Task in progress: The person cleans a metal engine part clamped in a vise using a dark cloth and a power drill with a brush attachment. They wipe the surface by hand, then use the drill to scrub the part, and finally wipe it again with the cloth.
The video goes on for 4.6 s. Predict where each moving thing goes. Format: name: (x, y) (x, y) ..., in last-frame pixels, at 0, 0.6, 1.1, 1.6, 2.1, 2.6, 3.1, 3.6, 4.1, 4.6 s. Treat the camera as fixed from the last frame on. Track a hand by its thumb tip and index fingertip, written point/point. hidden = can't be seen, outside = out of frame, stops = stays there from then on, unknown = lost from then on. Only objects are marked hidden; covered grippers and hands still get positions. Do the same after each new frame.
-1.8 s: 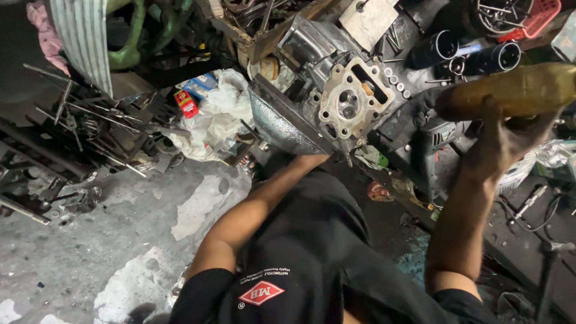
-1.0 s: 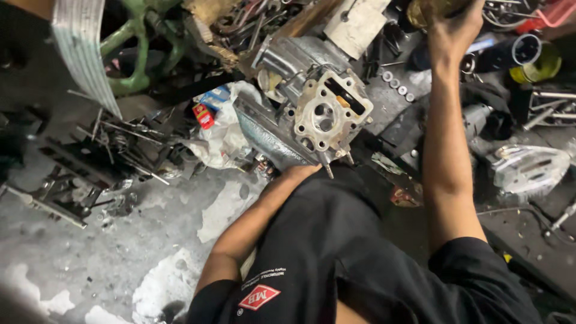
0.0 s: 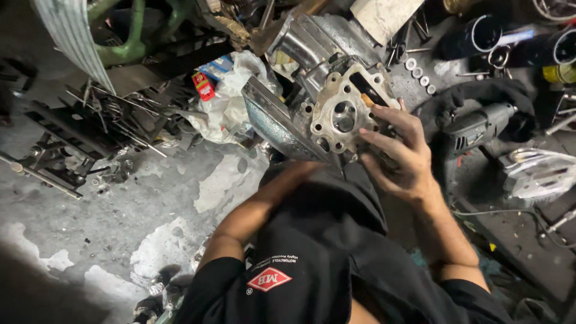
right hand: (362, 157)/(364, 132) (393, 140)/(407, 127) (362, 111)/(378, 94) (335, 116)/(342, 97) (341, 116)/(345, 96) (341, 113)/(346, 94) (335, 121)/(346, 100) (336, 119)/(344, 96) (340, 117)/(345, 98) (349, 115)/(365, 94)

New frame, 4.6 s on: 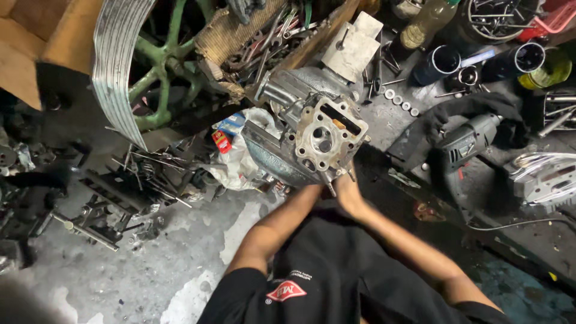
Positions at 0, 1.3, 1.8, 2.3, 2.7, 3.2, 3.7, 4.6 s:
right hand: (343, 145)/(355, 125) (356, 146)/(371, 123) (364, 145)/(382, 127) (370, 139)/(392, 122) (367, 140)/(387, 122) (359, 146)/(380, 125) (347, 158)/(363, 135) (349, 157)/(360, 134)

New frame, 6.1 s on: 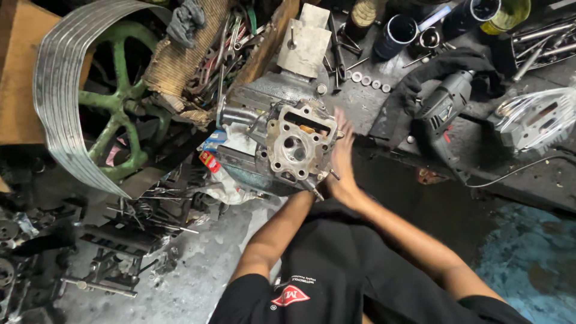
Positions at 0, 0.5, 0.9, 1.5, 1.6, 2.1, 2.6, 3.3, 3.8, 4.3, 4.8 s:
left hand: (317, 137)/(332, 123) (320, 137)/(335, 123) (316, 133)/(331, 118) (321, 144)/(336, 131) (326, 153)/(339, 141) (321, 153)/(333, 140) (323, 152)/(340, 145) (313, 124)/(336, 110) (309, 130)/(329, 114) (313, 128)/(332, 114) (312, 123)/(333, 108)
right hand: (326, 144)/(337, 120) (325, 134)/(337, 110) (336, 140)/(336, 116) (335, 125)/(350, 99) (340, 112)/(358, 86) (337, 108)/(361, 84) (338, 112)/(357, 90) (317, 155)/(327, 127) (319, 149)/(335, 122) (322, 144)/(338, 117) (318, 153)/(333, 123)

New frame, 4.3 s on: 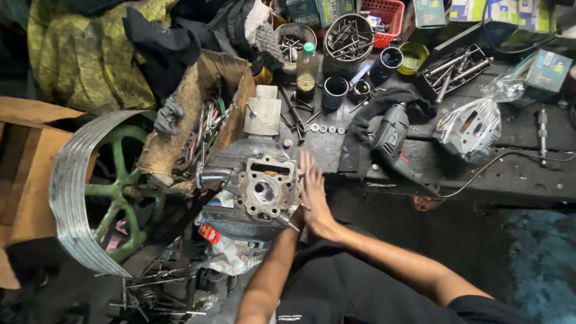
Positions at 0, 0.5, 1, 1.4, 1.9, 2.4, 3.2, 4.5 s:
right hand: (301, 190)/(308, 163) (300, 199)/(305, 169) (298, 195)/(303, 166) (301, 190)/(305, 164) (298, 190)/(300, 162) (301, 187)/(303, 162) (311, 158)/(323, 134) (301, 196)/(299, 172)

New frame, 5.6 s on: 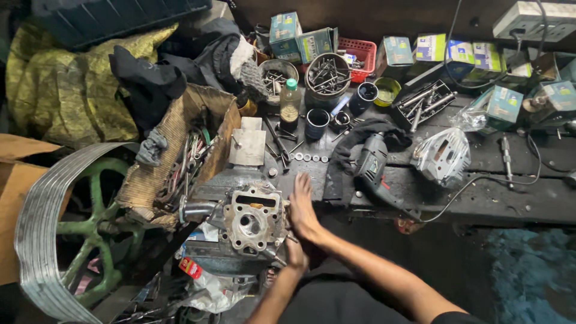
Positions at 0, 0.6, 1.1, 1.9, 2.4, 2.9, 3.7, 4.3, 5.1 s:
left hand: (285, 224)/(295, 210) (287, 226)/(299, 210) (291, 226)/(300, 211) (275, 204)/(291, 186) (277, 207)/(288, 188) (274, 203)/(290, 186) (290, 224)/(302, 209) (292, 215)/(298, 197) (299, 229)/(297, 211)
right hand: (291, 195)/(299, 171) (290, 185)/(303, 163) (293, 184)/(306, 163) (284, 227)/(288, 201) (287, 229)/(292, 200) (287, 222)/(288, 198) (291, 191)/(300, 167) (289, 213)/(293, 184) (290, 188)/(297, 164)

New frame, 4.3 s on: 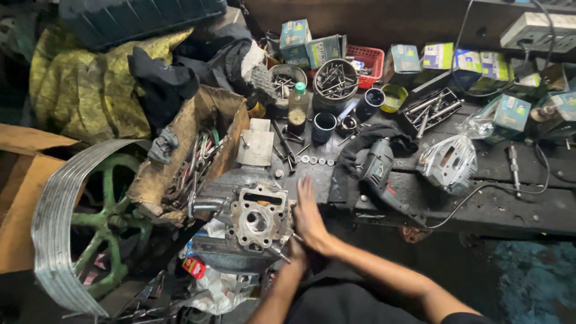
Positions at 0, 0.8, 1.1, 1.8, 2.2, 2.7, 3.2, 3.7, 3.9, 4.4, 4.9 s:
left hand: (297, 217)/(304, 200) (303, 232)/(302, 214) (282, 204)/(296, 189) (288, 226)/(291, 209) (285, 220)/(289, 202) (288, 226)/(293, 209) (290, 227)/(297, 212) (289, 230)/(298, 216) (287, 214)/(300, 197) (289, 240)/(300, 230) (273, 270)/(283, 262)
right hand: (295, 216)/(299, 186) (296, 191)/(304, 166) (286, 227)/(294, 199) (295, 189)/(304, 165) (287, 203)/(295, 176) (297, 196)/(305, 174) (297, 205)/(307, 173) (295, 197)/(305, 172) (292, 222)/(295, 197) (306, 210)/(302, 196) (307, 237)/(307, 238)

